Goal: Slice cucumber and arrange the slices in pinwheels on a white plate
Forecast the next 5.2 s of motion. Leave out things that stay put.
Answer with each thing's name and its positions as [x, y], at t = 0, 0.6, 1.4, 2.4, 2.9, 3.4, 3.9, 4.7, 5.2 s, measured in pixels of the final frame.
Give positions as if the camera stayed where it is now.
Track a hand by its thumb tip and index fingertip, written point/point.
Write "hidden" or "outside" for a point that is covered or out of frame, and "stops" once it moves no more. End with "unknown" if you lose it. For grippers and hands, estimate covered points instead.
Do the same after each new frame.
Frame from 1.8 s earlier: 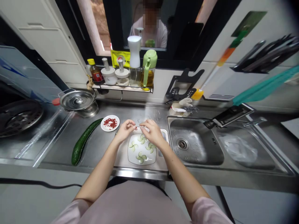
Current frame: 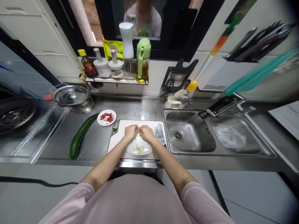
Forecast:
small red chili piece: hidden hidden hidden hidden hidden hidden hidden [141, 131] [144, 141]
left hand: [138, 130]/[138, 130] [138, 131]/[138, 131] [136, 130]/[136, 129] [109, 121]/[109, 121] [103, 117]/[103, 116] [106, 119]/[106, 119] [106, 114]/[106, 115] [143, 132]/[140, 130] [146, 143]/[144, 138]
right hand: [140, 130]/[140, 131] [141, 130]/[140, 131] [143, 129]/[142, 130] [151, 133]/[150, 135] [150, 136]/[150, 137] [151, 137]/[151, 138] [152, 139]/[151, 139] [148, 135]/[146, 134] [147, 143]/[145, 142]

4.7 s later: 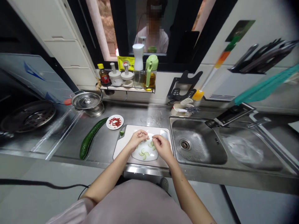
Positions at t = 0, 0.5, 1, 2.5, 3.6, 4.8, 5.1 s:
small red chili piece: [147, 136] [149, 145] [150, 148] [153, 144] stops
left hand: [148, 136]/[146, 134] [151, 147]/[150, 142] [151, 149]/[150, 145] [151, 144]/[152, 143] stops
right hand: [153, 139]/[152, 139] [152, 147]/[150, 147] [153, 150]/[152, 151] [154, 145]/[154, 145] stops

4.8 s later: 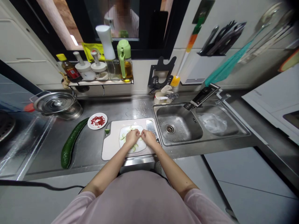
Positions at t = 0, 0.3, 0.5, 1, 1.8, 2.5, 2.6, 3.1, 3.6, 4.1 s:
left hand: [140, 135]/[139, 134] [139, 135]/[139, 135] [139, 135]/[139, 134] [139, 135]/[139, 134] [138, 135]/[138, 134] [134, 135]/[134, 134] [133, 134]/[133, 134] [114, 128]/[114, 128] [92, 124]/[93, 122] [93, 121]/[96, 121]
right hand: [142, 135]/[142, 134] [142, 135]/[142, 135] [142, 135]/[142, 135] [142, 135]/[142, 134] [142, 134]/[142, 134] [142, 134]/[142, 134] [142, 134]/[142, 134] [150, 129]/[150, 131] stops

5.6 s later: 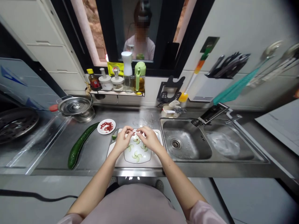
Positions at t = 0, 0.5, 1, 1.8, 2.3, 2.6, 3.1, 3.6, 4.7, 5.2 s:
small red chili piece: [134, 130] [136, 140] [136, 154] [138, 156] stops
left hand: [133, 132]/[132, 130] [135, 139]/[135, 135] [133, 152]/[134, 150] [136, 155]/[137, 156] [135, 155]/[137, 156] [133, 151]/[135, 150] [104, 129]/[104, 129] [105, 125]/[107, 125] [107, 127]/[107, 127] [106, 124]/[105, 123]
right hand: [138, 133]/[136, 132] [138, 141]/[138, 142] [138, 155]/[138, 156] [141, 155]/[140, 157] [141, 154]/[140, 156] [146, 151]/[144, 152] [152, 148]/[152, 149] [153, 148]/[154, 149] [155, 151]/[156, 153] [154, 150]/[155, 152]

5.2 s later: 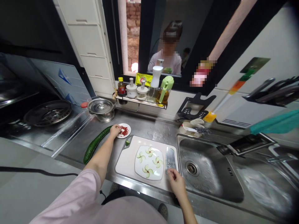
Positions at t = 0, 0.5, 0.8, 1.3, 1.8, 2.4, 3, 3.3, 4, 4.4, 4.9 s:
small red chili piece: hidden [134, 132] [137, 134] [129, 136] [135, 140] [141, 146] [142, 153] [141, 155] stops
left hand: [122, 128]/[121, 127] [133, 131]/[133, 130] [136, 133]/[135, 133] [129, 137]/[128, 136] [127, 140]/[126, 139] [140, 147]/[139, 146] [137, 149]/[136, 148] [137, 154]/[137, 153] stops
right hand: [168, 170]/[167, 172] [160, 156]/[159, 157] [146, 139]/[145, 139] [131, 134]/[131, 135] [132, 131]/[129, 129] [142, 146]/[141, 146] [143, 153]/[142, 154] [142, 156]/[141, 157] [141, 156]/[141, 157] [142, 157]/[141, 157] [144, 155]/[143, 154]

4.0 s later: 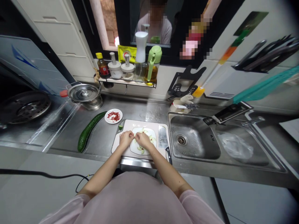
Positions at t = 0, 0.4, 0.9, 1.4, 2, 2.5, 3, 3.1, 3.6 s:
white square plate: [143, 141] [143, 141] [143, 141] [143, 141] [143, 141] [143, 141] [144, 141] [145, 144] [148, 146]
small red chili piece: [151, 140] [151, 140] [151, 140] [151, 140] [151, 140] [151, 140] [155, 140] [156, 142] [160, 144]
small red chili piece: [143, 149] [143, 149] [143, 149] [143, 149] [143, 149] [143, 149] [143, 152] [144, 155] [147, 158]
left hand: [133, 136]/[133, 136] [134, 136]/[133, 136] [132, 136]/[132, 135] [123, 138]/[122, 137] [131, 147]/[129, 143] [133, 147]/[131, 144] [131, 150]/[128, 145] [130, 153]/[128, 147] [134, 154]/[131, 148]
right hand: [136, 137]/[136, 138] [136, 137]/[136, 137] [138, 135]/[138, 135] [161, 134]/[160, 134] [156, 150]/[155, 146] [156, 149]/[155, 147] [159, 151]/[160, 148] [160, 153]/[162, 151] [165, 155]/[167, 153]

